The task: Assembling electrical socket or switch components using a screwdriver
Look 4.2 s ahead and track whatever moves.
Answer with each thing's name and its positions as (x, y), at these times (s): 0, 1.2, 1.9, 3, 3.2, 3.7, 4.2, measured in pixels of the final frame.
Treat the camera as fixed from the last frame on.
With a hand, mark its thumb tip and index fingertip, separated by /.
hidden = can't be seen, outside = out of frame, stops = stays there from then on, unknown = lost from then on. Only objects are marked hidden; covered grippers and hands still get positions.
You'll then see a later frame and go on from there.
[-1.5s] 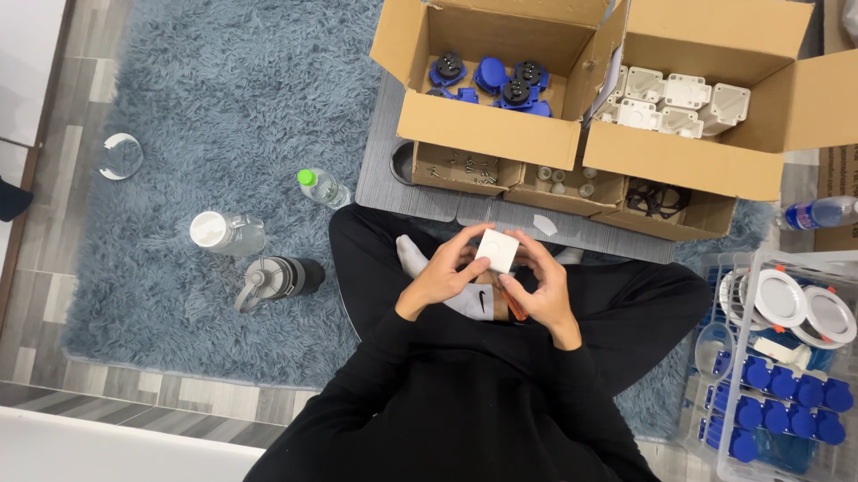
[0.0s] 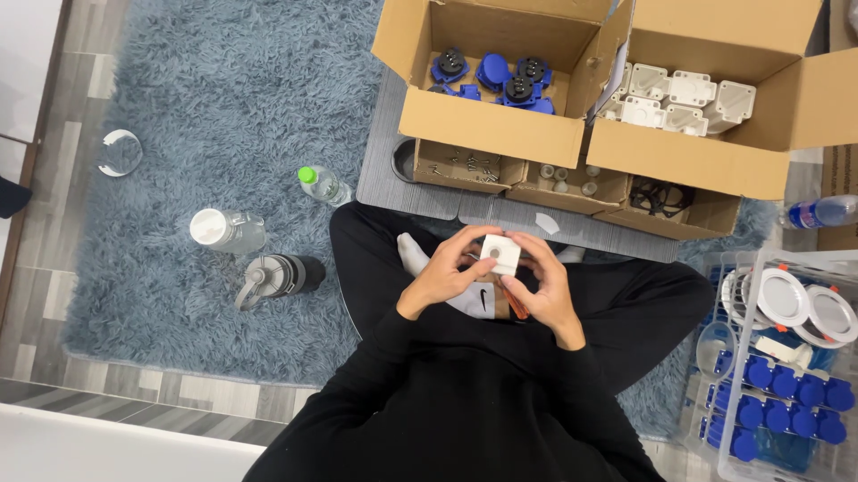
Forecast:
right hand: (500, 277)/(513, 234) (514, 262)/(522, 231) (521, 270)/(521, 228) (513, 270)/(524, 232) (513, 276)/(516, 239) (510, 270)/(522, 228) (524, 260)/(520, 228)

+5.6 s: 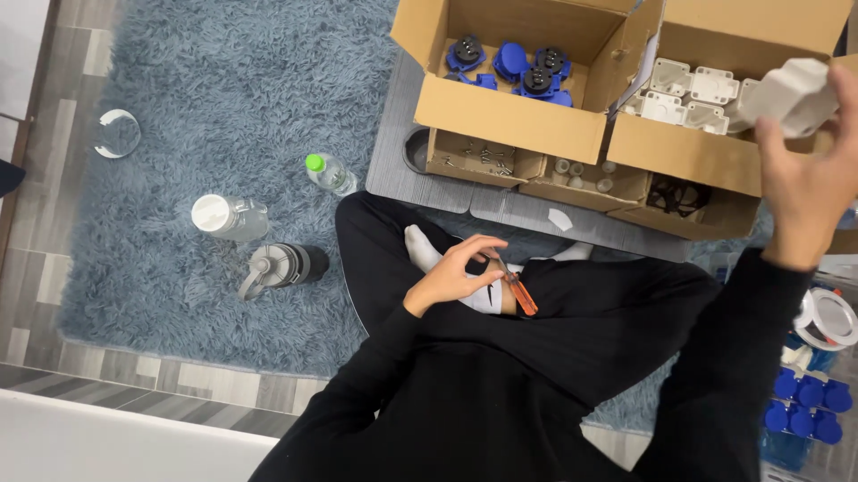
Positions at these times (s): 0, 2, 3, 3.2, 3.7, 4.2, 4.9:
white plastic socket housing: (791, 98) (741, 147) stops
assembled blue and white socket: (746, 442) (746, 442) (770, 433) (774, 431) outside (715, 319) (521, 256)
left hand: (502, 275)/(508, 248) (491, 290)/(489, 269) (491, 293)/(490, 277) (498, 298)/(497, 279) (507, 293)/(506, 278) (507, 284)/(511, 266) (510, 238)/(523, 222)

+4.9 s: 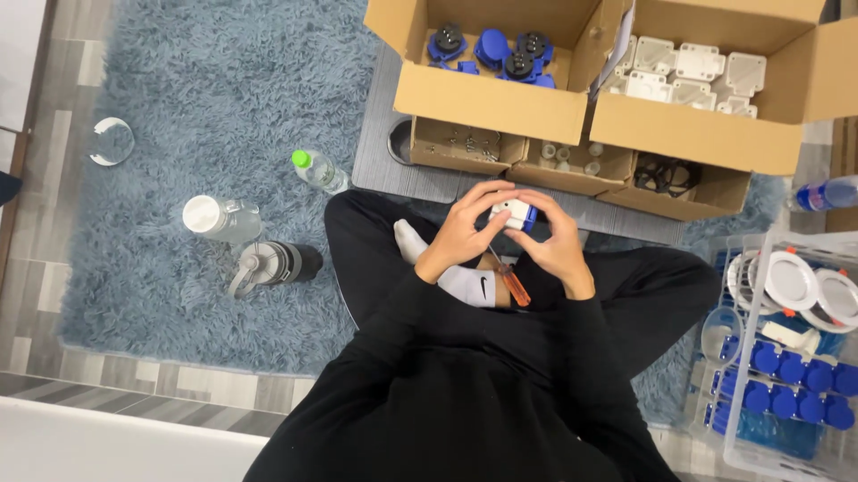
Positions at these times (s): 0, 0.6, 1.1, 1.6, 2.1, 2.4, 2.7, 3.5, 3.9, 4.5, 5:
assembled blue and white socket: (513, 216) (508, 205) (507, 212) (507, 212) (507, 209) (509, 210) (513, 212) (513, 211) (522, 196) (516, 194) (504, 196)
orange-handled screwdriver: (511, 281) (511, 281) (511, 281) (511, 281) (511, 281) (511, 281) (511, 281) (511, 281) (511, 281) (511, 281) (578, 261)
left hand: (507, 211)/(519, 193) (522, 204)/(504, 201) (505, 209)/(510, 196) (520, 207)/(517, 194) (517, 204)/(511, 190) (524, 214)/(524, 198) (511, 206)/(523, 197) (509, 187)/(518, 183) (539, 177)/(538, 174) (545, 188)/(544, 180) (528, 222)/(532, 197)
right hand: (505, 230)/(520, 195) (503, 228)/(517, 195) (504, 229)/(519, 196) (506, 228)/(520, 195) (503, 228)/(518, 195) (506, 226)/(521, 195) (504, 227)/(519, 195) (504, 229)/(515, 192) (506, 227)/(527, 187) (505, 297)/(509, 271) (593, 270)/(590, 258)

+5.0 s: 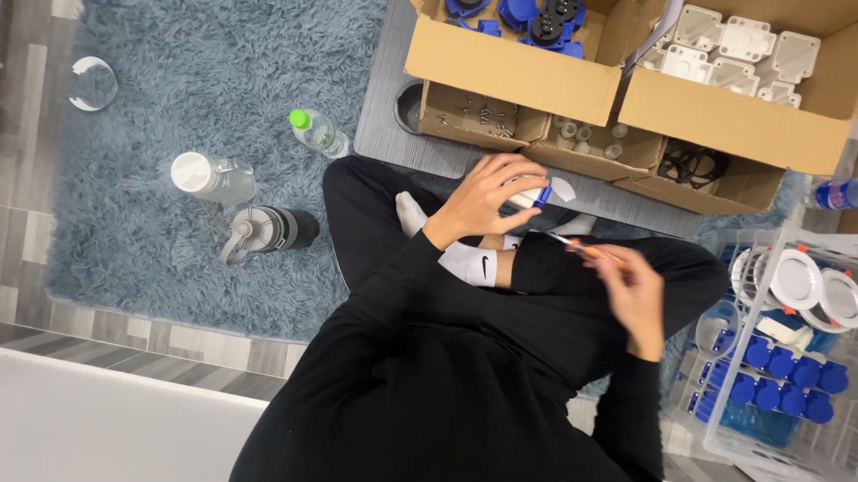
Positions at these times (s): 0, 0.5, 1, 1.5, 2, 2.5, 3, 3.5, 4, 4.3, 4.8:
orange-handled screwdriver: (585, 249) (641, 251) (631, 243) (632, 245) (627, 243) (627, 245) (627, 245) (628, 243) (626, 246) (632, 236) (633, 238)
right hand: (601, 261)/(599, 249) (681, 267)/(682, 262) (676, 258)/(677, 253) (672, 251)/(666, 248) (652, 258)/(656, 249) (646, 260)/(655, 250) (650, 254)/(655, 245) (652, 245)/(655, 239) (654, 240)/(646, 241) (653, 249)/(660, 237) (655, 251)/(668, 239)

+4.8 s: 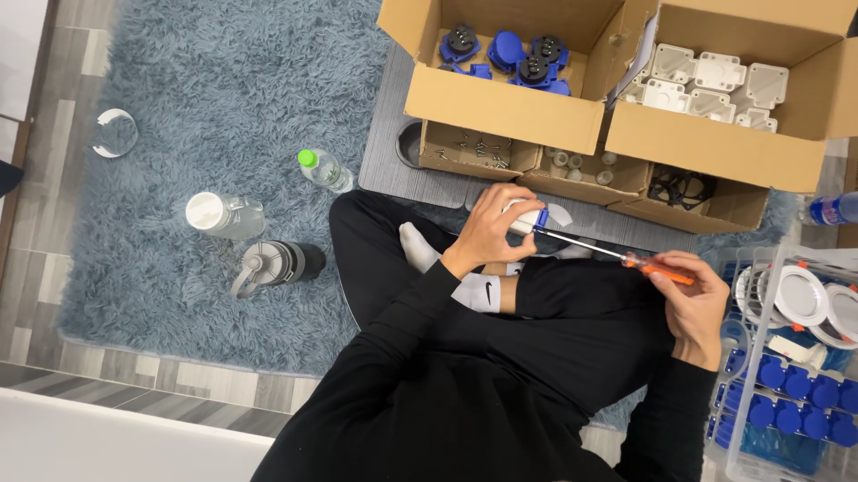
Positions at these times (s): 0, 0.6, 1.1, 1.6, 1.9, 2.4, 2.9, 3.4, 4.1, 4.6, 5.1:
right hand: (653, 273)/(664, 261) (654, 272)/(665, 258) (656, 268)/(663, 255) (655, 268)/(660, 256) (666, 257)/(651, 255) (666, 255)/(650, 256) (660, 274)/(661, 267) (667, 277)/(668, 268) (666, 281)/(673, 264) (688, 274)/(684, 268) (689, 274)/(685, 269)

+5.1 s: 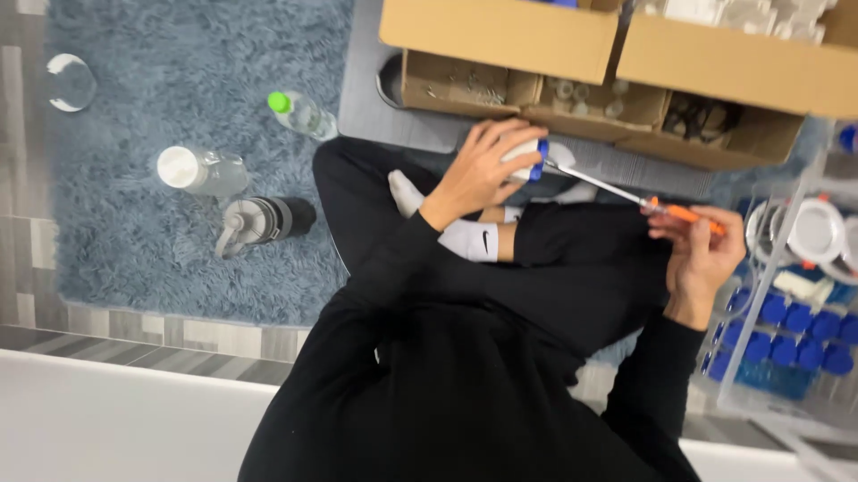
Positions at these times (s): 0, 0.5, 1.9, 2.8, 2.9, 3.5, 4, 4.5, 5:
orange-handled screwdriver: (650, 205) (639, 203) (632, 203) (631, 205) (632, 202) stops
left hand: (521, 176)/(538, 155) (525, 167)/(540, 148) (538, 166)/(543, 156) stops
right hand: (701, 214)/(697, 208) (691, 211)/(685, 207) (671, 197)/(656, 217) (663, 202)/(660, 200) (662, 208)/(666, 200) (665, 202)/(663, 199) (671, 196)/(655, 199) (665, 204)/(660, 194) (662, 212)/(667, 197)

